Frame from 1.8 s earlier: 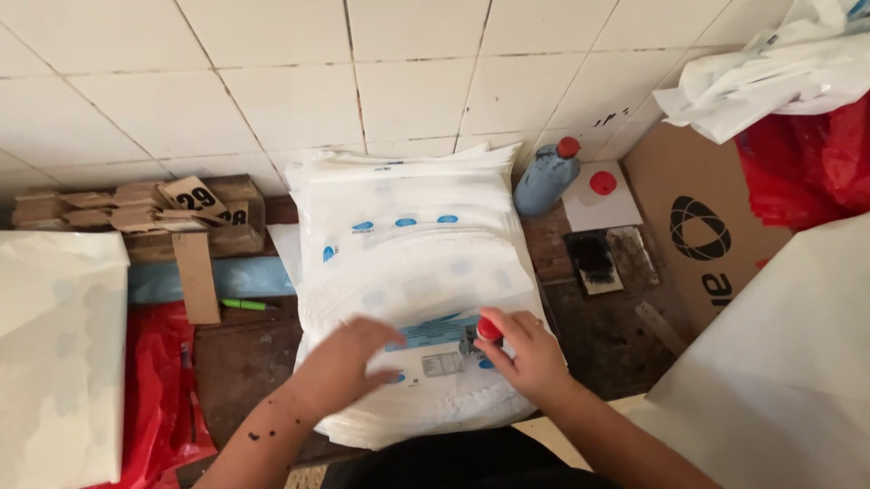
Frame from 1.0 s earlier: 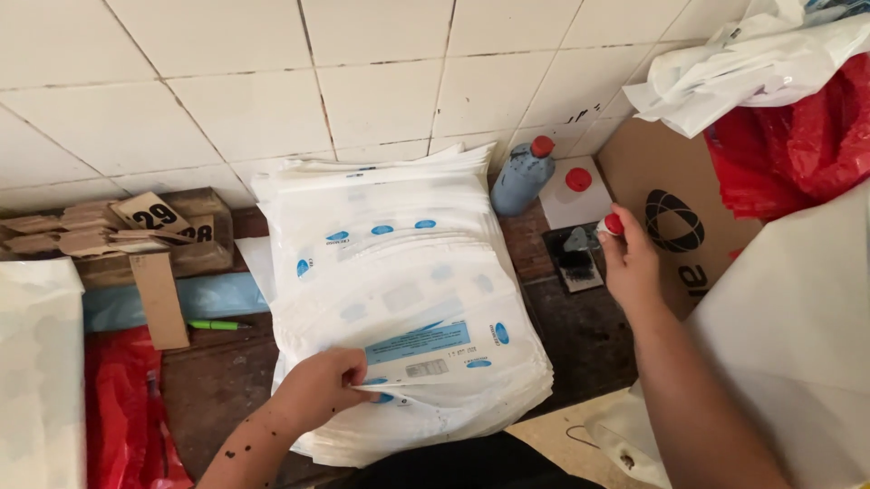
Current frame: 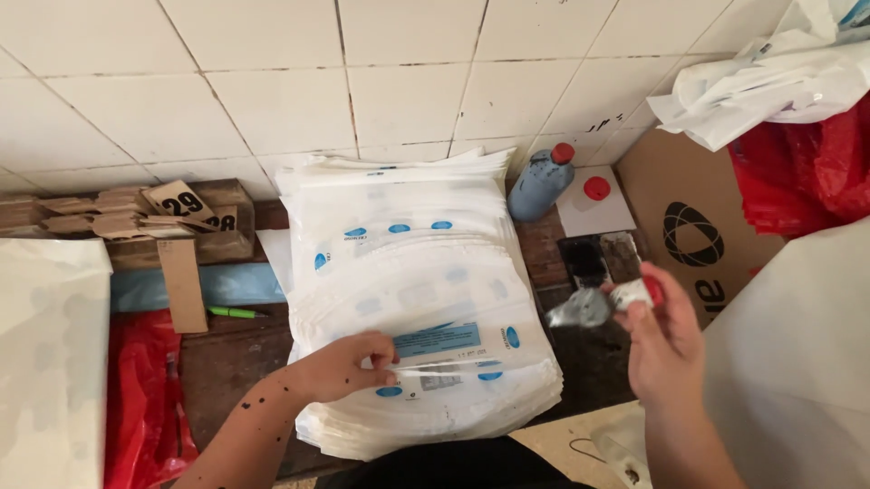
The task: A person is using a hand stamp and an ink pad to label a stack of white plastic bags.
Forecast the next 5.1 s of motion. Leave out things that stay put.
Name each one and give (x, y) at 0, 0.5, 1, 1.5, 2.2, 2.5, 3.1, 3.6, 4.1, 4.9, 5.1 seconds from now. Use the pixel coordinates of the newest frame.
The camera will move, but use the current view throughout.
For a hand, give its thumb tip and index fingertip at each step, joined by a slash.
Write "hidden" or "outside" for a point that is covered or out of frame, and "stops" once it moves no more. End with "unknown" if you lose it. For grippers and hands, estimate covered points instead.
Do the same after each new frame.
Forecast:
hand stamp with red cap: (608, 302) (560, 351) (478, 347) (552, 327) (477, 350) (541, 286) (601, 243) (624, 239) (592, 330) (533, 314) (555, 322)
white plastic bag with blue print: (432, 364) (432, 344) (420, 306) hidden hidden hidden hidden hidden hidden hidden hidden
white plastic bag with blue print: hidden hidden (432, 377) (431, 373) (423, 293) (423, 300) hidden hidden hidden hidden hidden
white plastic bag with blue print: hidden hidden hidden hidden (432, 376) (432, 376) (435, 371) (434, 364) (433, 362) (421, 300) hidden
left hand: (395, 378)/(372, 373) (389, 354)/(395, 348) (387, 404)/(400, 375) (376, 385)/(369, 385) (355, 307)/(350, 289) (389, 425)/(399, 390) (369, 396)/(375, 392) (363, 373)/(366, 375) (392, 381)/(381, 364) (377, 405)/(385, 395) (365, 397)/(382, 382)
right hand: (636, 311)/(642, 270) (582, 359)/(585, 316) (477, 357)/(481, 326) (575, 331)/(583, 293) (478, 361)/(483, 332) (556, 283)/(565, 253) (609, 245)/(618, 220) (640, 242)/(658, 218) (615, 341)/(623, 297) (549, 314)/(556, 283) (579, 321)/(586, 288)

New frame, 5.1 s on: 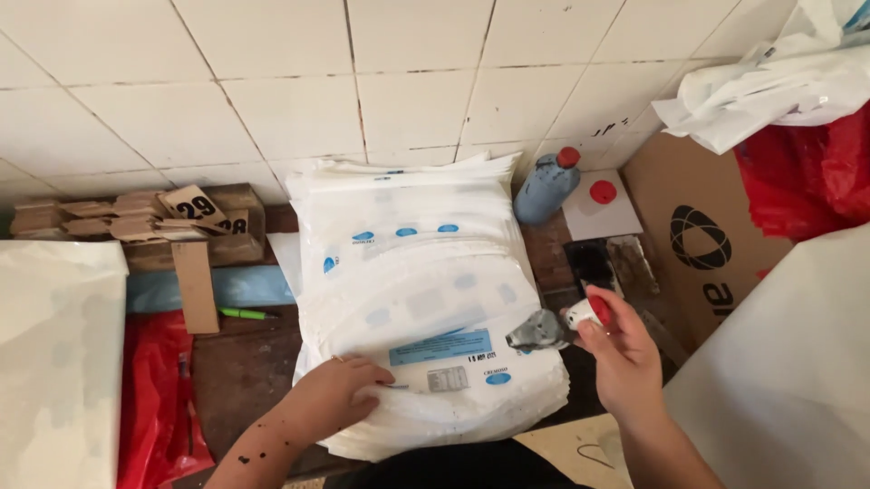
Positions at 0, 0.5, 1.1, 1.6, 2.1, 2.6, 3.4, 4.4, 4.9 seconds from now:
hand stamp with red cap: (560, 323) (578, 343) (527, 367) (512, 329) (563, 348) (507, 324) (605, 244) (500, 361) (564, 313)
white plastic bag with blue print: (440, 376) (440, 375) (435, 320) (430, 304) hidden hidden hidden hidden hidden
white plastic bag with blue print: hidden hidden (441, 383) (441, 383) (437, 315) (432, 302) hidden hidden hidden
white plastic bag with blue print: hidden hidden hidden hidden (442, 382) (442, 382) (444, 367) (441, 297) (428, 294)
left hand: (371, 396)/(388, 382) (381, 386)/(405, 367) (378, 341)/(376, 342) (390, 431)/(401, 395) (365, 338)/(364, 336) (393, 440)/(408, 398) (398, 399)/(376, 391) (401, 325)/(398, 304) (387, 390)/(387, 393)
right hand: (584, 322)/(591, 289) (604, 347)/(611, 312) (536, 380)/(543, 344) (521, 336)/(525, 304) (576, 358)/(583, 317) (514, 326)/(517, 298) (613, 244)/(618, 219) (502, 371)/(507, 340) (584, 320)/(596, 288)

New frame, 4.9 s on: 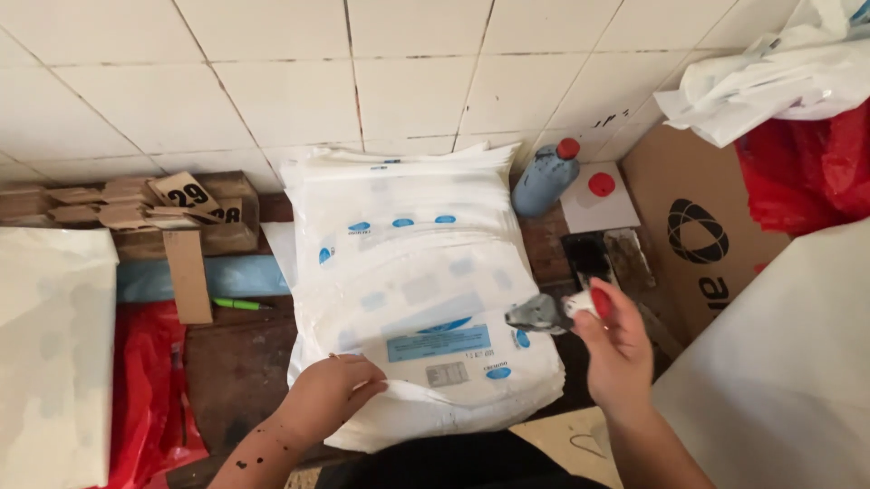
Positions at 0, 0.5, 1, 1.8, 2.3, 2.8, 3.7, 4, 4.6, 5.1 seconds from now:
hand stamp with red cap: (560, 311) (579, 343) (483, 362) (596, 326) (488, 367) (610, 237) (607, 227) (564, 302) (524, 313) (596, 333)
white plastic bag with blue print: (438, 369) (440, 352) (435, 293) (427, 298) hidden hidden hidden hidden hidden hidden
white plastic bag with blue print: hidden hidden (438, 384) (438, 374) (440, 292) (431, 293) hidden hidden hidden hidden
white plastic bag with blue print: hidden hidden hidden hidden (439, 384) (439, 384) (442, 351) (429, 301) (426, 288) hidden
left hand: (382, 387)/(382, 390) (407, 380)/(360, 391) (381, 314)/(384, 287) (393, 390)/(393, 390) (383, 308)/(380, 284) (389, 431)/(400, 401) (375, 353)/(373, 348) (346, 317)/(342, 312) (385, 420)/(398, 354) (393, 392)/(392, 395)
right hand: (580, 319)/(592, 287) (605, 354)/(616, 317) (489, 373)/(494, 344) (626, 326)/(629, 294) (488, 372)/(494, 344) (619, 240)/(632, 213) (616, 227)/(625, 203) (582, 305)/(592, 272) (533, 323)/(542, 291) (615, 345)/(633, 310)

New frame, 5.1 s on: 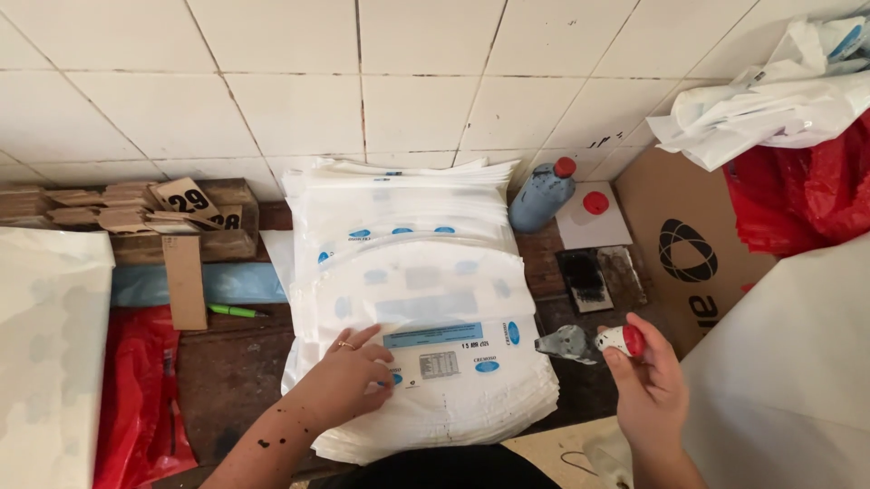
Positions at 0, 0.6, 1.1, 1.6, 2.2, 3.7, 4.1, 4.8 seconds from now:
hand stamp with red cap: (591, 342) (586, 350) (588, 352) (581, 347) (591, 343) (598, 337) (577, 344) (489, 330)
white plastic bag with blue print: (435, 364) (434, 364) (439, 352) (440, 345) (438, 343) (440, 357) stops
left hand: (388, 397)/(387, 400) (400, 379)/(389, 373) (418, 357)/(408, 367) (431, 357)/(408, 369) (437, 362)/(400, 356) (423, 382)/(417, 381) (420, 366)/(413, 376) (430, 389)/(436, 387)
right hand: (610, 354)/(628, 320) (609, 361)/(626, 325) (609, 365)/(627, 327) (601, 360)/(620, 323) (612, 356)/(630, 318) (623, 342)/(633, 313) (603, 349)/(611, 316) (490, 341)/(496, 310)

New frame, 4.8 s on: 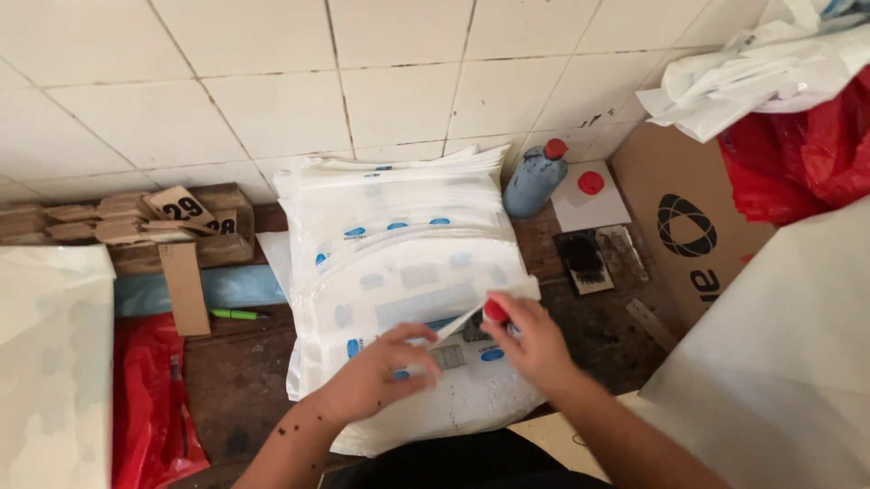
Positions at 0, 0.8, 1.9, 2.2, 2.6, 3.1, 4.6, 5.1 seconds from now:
hand stamp with red cap: (485, 318) (558, 318) (588, 317) (592, 317) (599, 318) (584, 323) (595, 235) (593, 233)
white plastic bag with blue print: (442, 345) (439, 348) (434, 338) (436, 341) (439, 331) (437, 316) (428, 258) hidden
left hand: (429, 380)/(435, 378) (409, 366)/(405, 376) (393, 371)/(389, 350) (410, 366)/(405, 365) (411, 368)/(397, 369) (416, 356)/(386, 355) (412, 348)/(450, 323) (437, 450)/(463, 444)
right hand: (486, 328)/(490, 297) (582, 319)/(585, 285) (616, 317)/(621, 284) (621, 319)/(628, 284) (630, 321)/(637, 285) (610, 325)/(616, 290) (597, 236)/(610, 210) (596, 232)/(609, 207)

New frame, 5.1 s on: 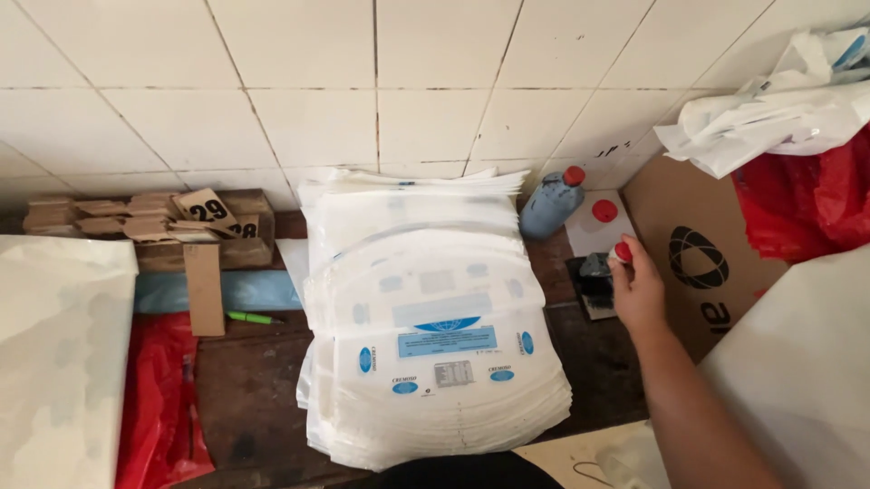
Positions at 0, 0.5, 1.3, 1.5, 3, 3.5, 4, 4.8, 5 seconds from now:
hand stamp with red cap: (608, 261) (603, 307) (637, 352) (634, 356) (524, 329) (557, 359) (520, 332) (611, 259) (608, 261)
white plastic bag with blue print: (446, 372) (446, 372) (453, 375) (453, 372) (453, 380) (456, 326) (440, 299) hidden hidden
white plastic bag with blue print: hidden hidden hidden hidden hidden (453, 388) (455, 381) (458, 365) (457, 373)
left hand: (468, 462)/(487, 460) (371, 434)/(381, 401) (400, 396)/(393, 386) (422, 393)/(410, 374) (416, 416)/(424, 403) (411, 353)/(398, 352) (416, 429)/(424, 400) (395, 397)/(409, 373) (395, 398)/(402, 384)
right hand: (611, 260)/(624, 237) (631, 311)/(641, 279) (668, 361)/(678, 323) (665, 366)/(675, 329) (531, 334)/(534, 305) (571, 365)/(577, 330) (527, 335)/(530, 304) (620, 264)/(627, 239) (616, 262)/(623, 239)

